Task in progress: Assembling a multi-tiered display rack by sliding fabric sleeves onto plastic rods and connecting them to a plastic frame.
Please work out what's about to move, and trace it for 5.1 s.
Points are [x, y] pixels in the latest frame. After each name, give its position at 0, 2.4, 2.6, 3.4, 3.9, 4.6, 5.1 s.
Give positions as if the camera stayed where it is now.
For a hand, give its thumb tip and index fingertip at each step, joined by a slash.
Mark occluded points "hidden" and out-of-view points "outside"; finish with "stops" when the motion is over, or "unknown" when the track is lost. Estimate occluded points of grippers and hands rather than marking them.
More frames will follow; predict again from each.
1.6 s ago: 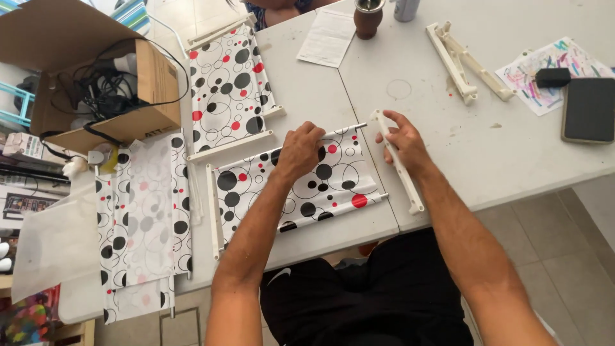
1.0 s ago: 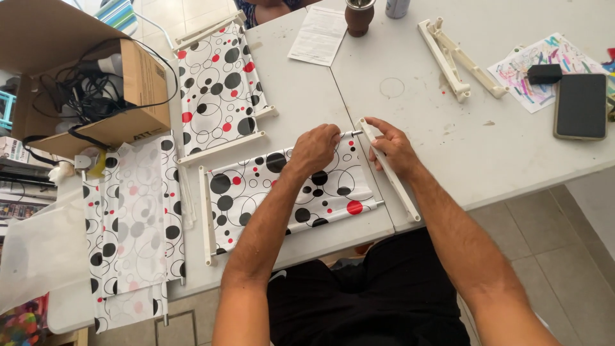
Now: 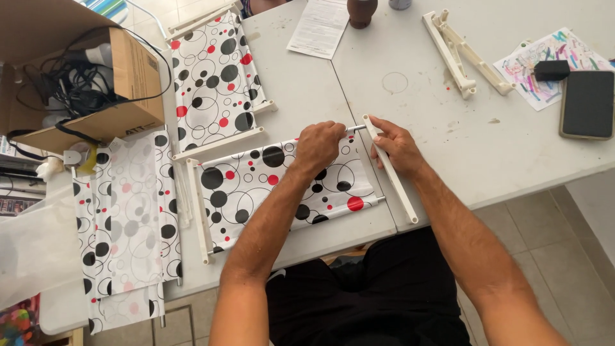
circle-patterned fabric shelf with rods and end bracket: [283, 189] [292, 179] stops
white plastic side bracket: [390, 169] [381, 165] [379, 164] [372, 168] [372, 168] [376, 155] [376, 151]
right hand: [377, 140]/[368, 118] [375, 138]/[372, 117] [375, 138]/[371, 118] [419, 108]/[408, 97] [382, 160]/[394, 141] [389, 182]/[398, 169] [387, 173]/[401, 173]

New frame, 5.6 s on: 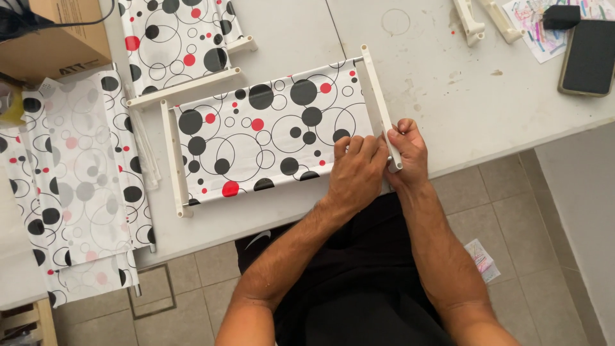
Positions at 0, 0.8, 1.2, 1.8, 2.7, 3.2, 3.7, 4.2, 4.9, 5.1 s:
circle-patterned fabric shelf with rods and end bracket: [272, 134] [271, 136] [272, 137] [271, 139] [267, 141] [315, 166] [341, 156] [351, 200] [351, 246] [353, 246]
white plastic side bracket: [381, 108] [380, 110] [382, 111] [379, 113] [368, 119] [430, 135] [451, 135] [486, 163] [486, 224] [487, 226]
left hand: [385, 154]/[381, 150] [382, 155]/[379, 154] [383, 157]/[381, 159] [376, 157]/[377, 164] [179, 185]/[150, 180] [172, 223]/[192, 203] [194, 211]/[200, 198] [144, 258]/[157, 193] [158, 281]/[185, 269] [162, 277]/[188, 268]
right hand: [389, 135]/[403, 132] [388, 132]/[401, 131] [389, 133]/[402, 132] [387, 134]/[400, 133] [367, 150]/[377, 118] [429, 152]/[417, 140] [448, 148]/[437, 133] [482, 146]/[483, 92] [510, 181]/[501, 173] [509, 181]/[503, 175]

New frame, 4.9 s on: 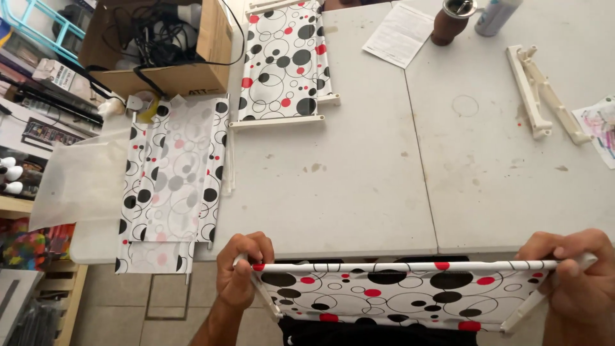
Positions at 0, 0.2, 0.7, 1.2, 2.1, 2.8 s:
circle-patterned fabric shelf with rods and end bracket: [394, 292] [396, 292] [406, 268] [369, 221] [382, 139] [310, 72]
white plastic side bracket: [543, 293] [544, 294] [552, 279] [495, 203] [373, 205] hidden
left hand: [244, 261]/[258, 261] [247, 259]/[261, 261] [283, 270]/[293, 270] [273, 254]/[269, 263] [325, 175]/[325, 174] [282, 141]/[285, 150]
right hand: [570, 264]/[561, 256] [569, 263]/[562, 258] [595, 223]/[574, 218] [472, 230]/[475, 209] [423, 184]/[436, 181] [418, 172]/[426, 163]

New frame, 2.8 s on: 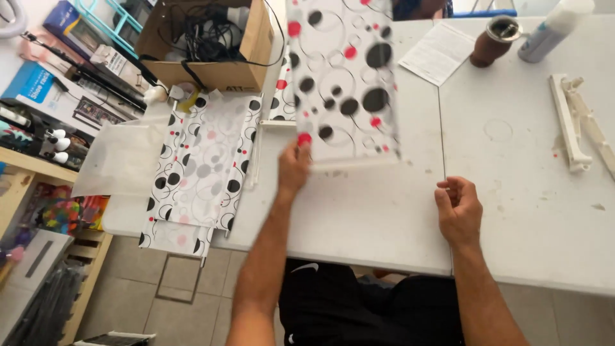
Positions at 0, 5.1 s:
circle-patterned fabric shelf with rods and end bracket: [343, 77] [320, 80]

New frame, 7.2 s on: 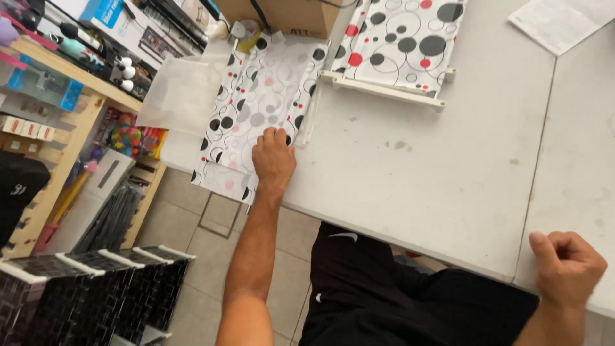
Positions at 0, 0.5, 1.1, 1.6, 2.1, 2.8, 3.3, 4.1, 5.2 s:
circle-patterned fabric sleeve with two rods: [269, 106] [278, 93] [371, 99] [454, 189] [442, 186] [437, 188] [436, 190] [438, 188] [436, 184]
left hand: [292, 150]/[283, 135] [259, 130]/[258, 126] [282, 132]/[282, 129] [403, 139]/[412, 132] [393, 137]/[399, 132] [390, 138]/[396, 137] [390, 140]/[395, 138] [392, 141]/[396, 138] [516, 148]/[514, 137]
right hand: [536, 233]/[543, 253] [516, 232]/[528, 255] [515, 234]/[526, 250] [613, 236]/outside outside outside outside outside outside

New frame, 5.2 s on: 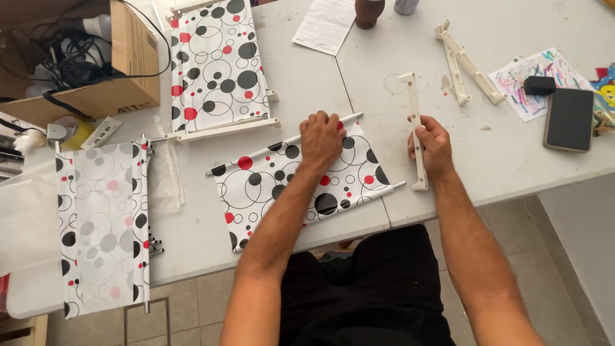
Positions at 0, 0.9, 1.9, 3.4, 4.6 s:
circle-patterned fabric sleeve with two rods: [303, 183] [284, 191] [285, 184] [283, 168] [272, 182]
white plastic side bracket: [416, 132] [386, 151] [381, 162] [372, 158] [359, 159]
left hand: [341, 129]/[336, 121] [333, 131]/[327, 136] [339, 123]/[335, 132] [370, 213]/[372, 200] [367, 203]/[360, 209]
right hand: [418, 127]/[409, 117] [383, 135]/[385, 110] [370, 140]/[363, 115] [370, 136]/[377, 111] [367, 200]/[371, 175]

